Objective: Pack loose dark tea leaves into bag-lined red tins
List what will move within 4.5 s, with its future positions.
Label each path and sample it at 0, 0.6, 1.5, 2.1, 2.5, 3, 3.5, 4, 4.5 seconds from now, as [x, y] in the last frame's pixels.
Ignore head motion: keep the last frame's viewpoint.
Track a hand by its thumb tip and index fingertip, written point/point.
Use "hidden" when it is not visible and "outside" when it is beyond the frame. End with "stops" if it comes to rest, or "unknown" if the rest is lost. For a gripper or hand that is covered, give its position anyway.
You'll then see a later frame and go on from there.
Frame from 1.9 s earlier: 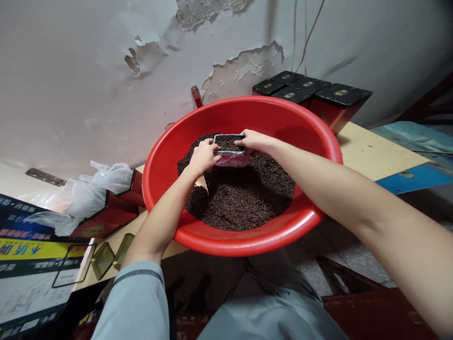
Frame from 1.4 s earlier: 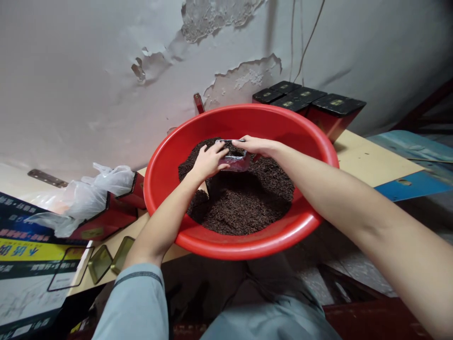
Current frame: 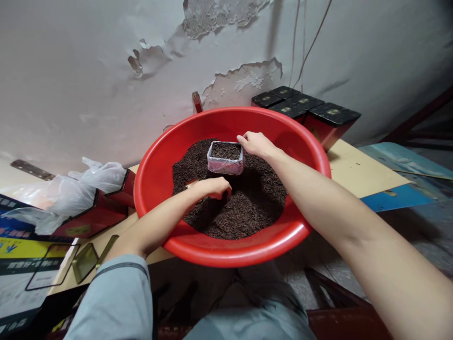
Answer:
clear plastic liner bag: [225, 159] [225, 161] [227, 158] [226, 160] [226, 160] [227, 162] [224, 160] [222, 154] [222, 145]
left hand: [217, 197]/[227, 198] [224, 149]/[234, 148] [218, 166]/[222, 149] [214, 169]/[217, 150] [216, 172]/[213, 149] [219, 172]/[216, 140] [203, 145]/[214, 161] [210, 150]/[206, 157] [195, 142]/[194, 140]
right hand: [237, 137]/[240, 145] [232, 135]/[238, 143] [225, 151]/[229, 144] [226, 153]/[227, 147] [228, 147]/[227, 149] [224, 146]/[229, 152] [230, 148]/[233, 160] [230, 150]/[229, 147] [240, 131]/[240, 124]

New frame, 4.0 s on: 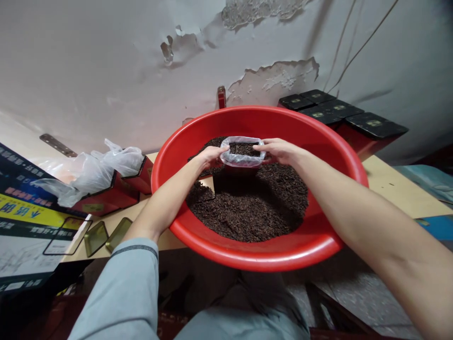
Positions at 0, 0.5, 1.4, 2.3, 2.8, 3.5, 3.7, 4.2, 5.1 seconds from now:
red tea tin: [241, 168] [241, 168] [241, 168] [235, 170] [246, 178] [246, 183] [241, 183] [231, 191] [234, 191]
clear plastic liner bag: [242, 153] [245, 143] [242, 139] [237, 152] [238, 161] [237, 159] [236, 161] [224, 175] [232, 171]
left hand: [230, 147]/[226, 154] [217, 137]/[217, 134] [229, 151]/[228, 139] [241, 168]/[239, 136] [232, 167]/[249, 141] [237, 171]/[233, 171] [230, 171]/[231, 167] [229, 167]/[241, 152] [225, 174]/[233, 160]
right hand: [252, 150]/[251, 147] [267, 130]/[268, 123] unknown

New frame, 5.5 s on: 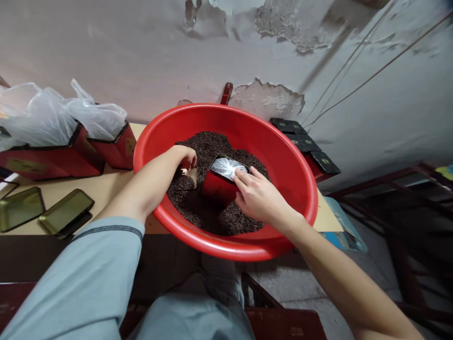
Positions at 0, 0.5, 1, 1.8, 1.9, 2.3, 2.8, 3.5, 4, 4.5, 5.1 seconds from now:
black and gold tin lid: [190, 174] [191, 172] [199, 134] [225, 119] [236, 118] [250, 143] [233, 158] [239, 170] [237, 176] [230, 169] [231, 168]
left hand: [189, 174]/[193, 171] [191, 169]/[196, 168] [193, 126]/[199, 125] [208, 122]/[211, 118] [216, 127]/[219, 124] [227, 143]/[231, 142] [230, 166]/[223, 162] [222, 182]/[234, 168] [226, 192]/[245, 163] [225, 155]/[225, 152] [215, 151]/[213, 157]
right hand: [239, 191]/[232, 178] [235, 186]/[230, 174] [235, 186]/[230, 174] [235, 187]/[231, 173] [236, 186]/[231, 173] [237, 187]/[232, 172] [238, 187]/[232, 173] [251, 180]/[249, 182] [229, 193]/[242, 164] [231, 181]/[241, 162] [226, 200]/[231, 166]

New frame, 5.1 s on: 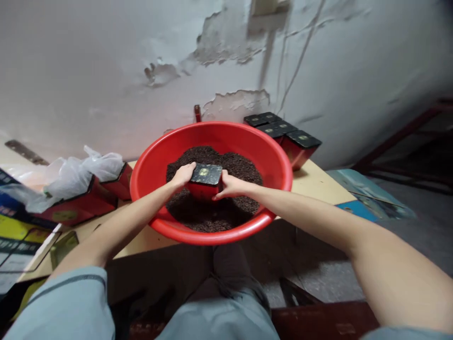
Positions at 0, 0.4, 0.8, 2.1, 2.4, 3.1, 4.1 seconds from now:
red tea tin: [205, 187] [244, 149] [369, 141] [290, 155] stops
black and gold tin lid: [206, 174] [243, 137] [386, 130] [289, 146] stops
black and gold tin lid: [64, 248] [64, 248] [64, 248] [64, 248] [64, 248] [58, 262] [140, 158]
black and gold tin lid: [96, 240] [96, 240] [96, 240] [96, 240] [96, 240] [97, 250] [173, 154]
left hand: [195, 164]/[198, 169] [239, 119]/[231, 111] [411, 95]/[386, 93] [285, 140]/[284, 142] unknown
right hand: [213, 201]/[214, 172] [232, 159]/[267, 125] [306, 143]/[390, 113] [286, 159]/[298, 147] [212, 177]/[202, 157] [99, 279]/[91, 263] [155, 173]/[161, 160]

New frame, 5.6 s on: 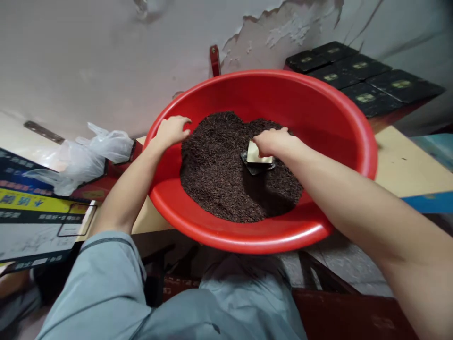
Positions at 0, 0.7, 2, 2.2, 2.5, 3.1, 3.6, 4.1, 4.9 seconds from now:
red tea tin: [127, 162] [133, 164] [227, 173] [227, 174] [228, 174] [227, 170] stops
clear plastic liner bag: [113, 144] [112, 141] [223, 137] [224, 139] [225, 143] [226, 153] [225, 153] [226, 157] [228, 157]
black and gold tin lid: [258, 153] hidden [268, 172] stops
left hand: [184, 133]/[189, 124] [128, 157]/[130, 152] [212, 126]/[209, 136] [212, 129]/[205, 136] [201, 155]/[209, 140] [215, 171]/[221, 139] [213, 172]/[220, 142] [202, 180]/[205, 170] [206, 166]/[216, 159]

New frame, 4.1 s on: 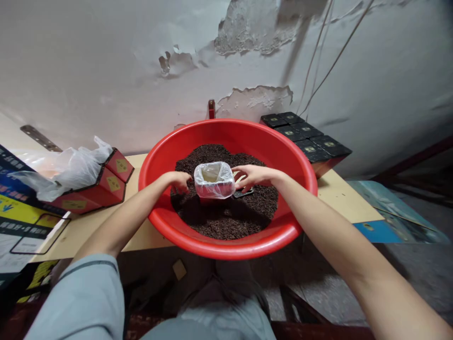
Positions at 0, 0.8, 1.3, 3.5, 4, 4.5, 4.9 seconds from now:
red tea tin: [214, 192] [217, 190] [216, 192] [215, 191] [202, 177] [212, 169] [213, 176]
clear plastic liner bag: [214, 178] [217, 179] [216, 179] [215, 179] [204, 167] [212, 162] [213, 169]
left hand: [192, 197]/[195, 189] [198, 184]/[206, 180] [197, 197]/[204, 194] [211, 172]/[218, 166] [196, 164]/[204, 161] [206, 157]/[212, 154] [204, 164]/[209, 160]
right hand: [231, 190]/[224, 177] [223, 182]/[228, 174] [222, 195]/[221, 183] [254, 187]/[257, 183] [258, 181]/[259, 178] [236, 168]/[238, 164] [242, 167]/[242, 166]

